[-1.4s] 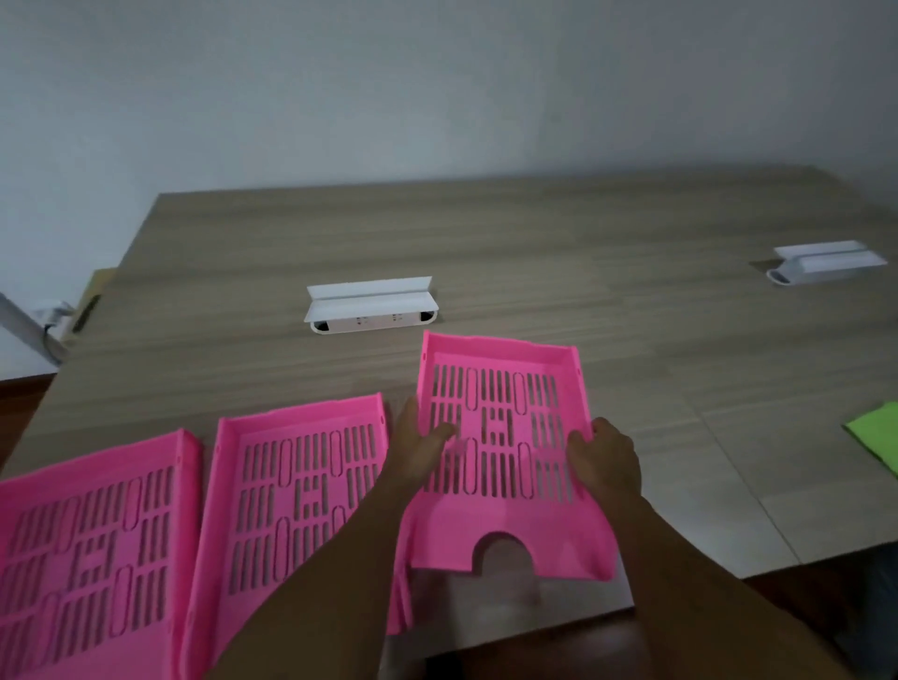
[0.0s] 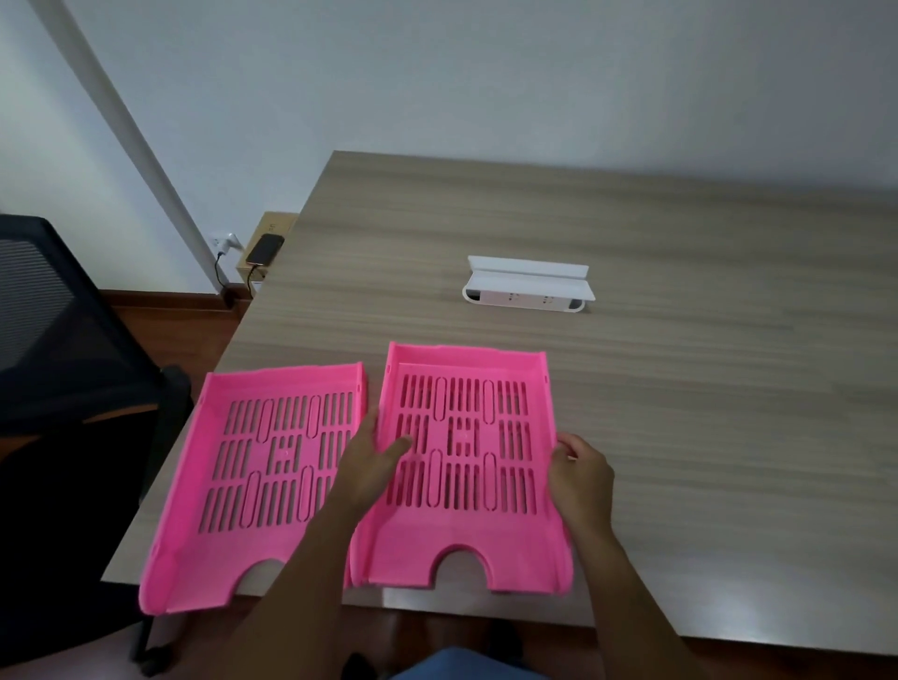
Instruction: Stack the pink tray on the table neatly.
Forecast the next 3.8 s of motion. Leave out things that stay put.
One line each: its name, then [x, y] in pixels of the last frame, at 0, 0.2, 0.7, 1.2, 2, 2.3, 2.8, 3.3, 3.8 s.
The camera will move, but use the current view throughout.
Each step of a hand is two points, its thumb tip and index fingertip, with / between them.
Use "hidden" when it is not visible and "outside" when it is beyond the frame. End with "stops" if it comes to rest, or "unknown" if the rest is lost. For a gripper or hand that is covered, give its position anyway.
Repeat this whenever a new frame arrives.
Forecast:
pink slotted paper tray: [271, 474] [271, 474] [271, 474] [271, 474] [240, 471] [230, 422] [440, 438] [468, 447] [471, 449]
left hand: [417, 429]/[389, 395] [414, 433]/[389, 399] [414, 439]/[385, 397] [264, 465]/[249, 433] [173, 503]/[148, 492] [144, 458]/[113, 446] [361, 453]/[337, 437] [392, 469]/[373, 451] [395, 452]/[377, 436]
right hand: [564, 449]/[546, 438] [570, 449]/[554, 433] [548, 445]/[546, 424] [385, 436]/[393, 404] [283, 472]/[322, 423] [283, 424]/[329, 378] [541, 453]/[546, 427] [566, 468]/[567, 445] [560, 459]/[567, 444]

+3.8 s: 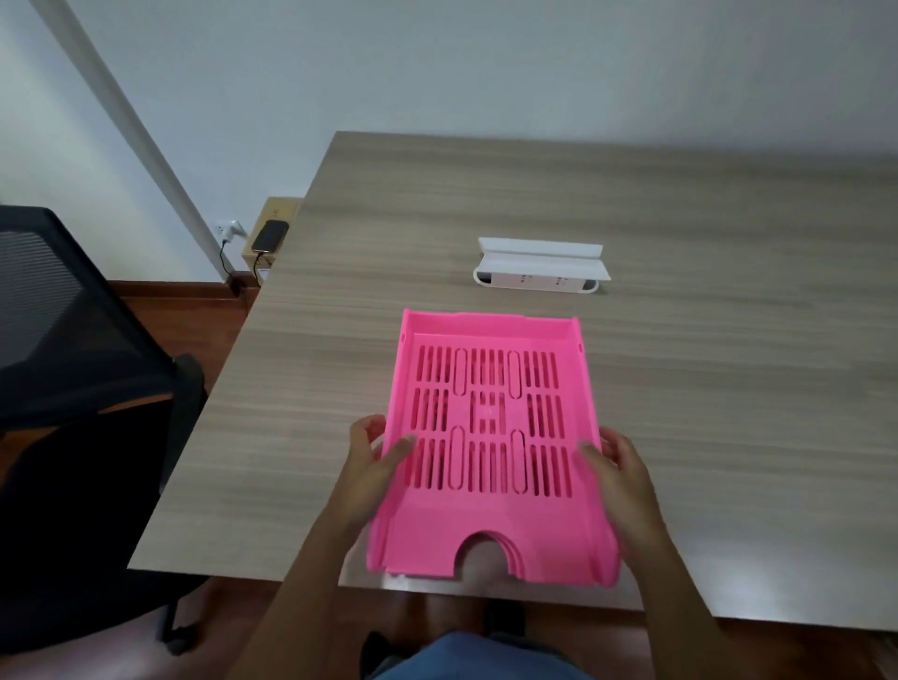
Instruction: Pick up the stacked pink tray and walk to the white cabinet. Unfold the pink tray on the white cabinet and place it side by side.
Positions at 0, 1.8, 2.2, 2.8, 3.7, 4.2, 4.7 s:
pink slotted paper tray: [490, 435] outside hidden hidden hidden hidden hidden
right hand: [581, 443]/[587, 429] outside unknown

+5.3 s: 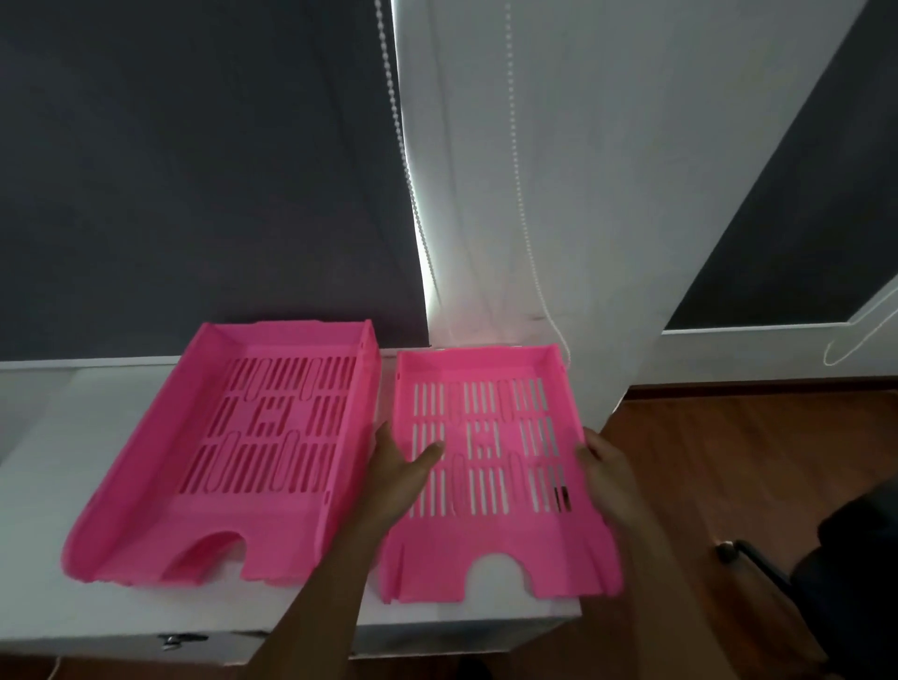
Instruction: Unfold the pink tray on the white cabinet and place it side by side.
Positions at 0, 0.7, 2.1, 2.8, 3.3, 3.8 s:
pink slotted paper tray: [253, 440] [253, 440] [138, 449] [100, 493] [111, 476] [111, 476]
pink slotted paper tray: [261, 460] [261, 460] [261, 460] [261, 460] [237, 464] [281, 452]
pink slotted paper tray: [488, 463] [467, 439] stops
left hand: [443, 440]/[387, 412] [428, 403]/[395, 371] outside outside [150, 459]/[137, 428] [190, 456]/[182, 403]
right hand: [577, 450]/[556, 433] [568, 400]/[570, 386] [160, 429]/[183, 385] [59, 465]/[113, 415] [303, 433]/[338, 403] [361, 463]/[385, 437]

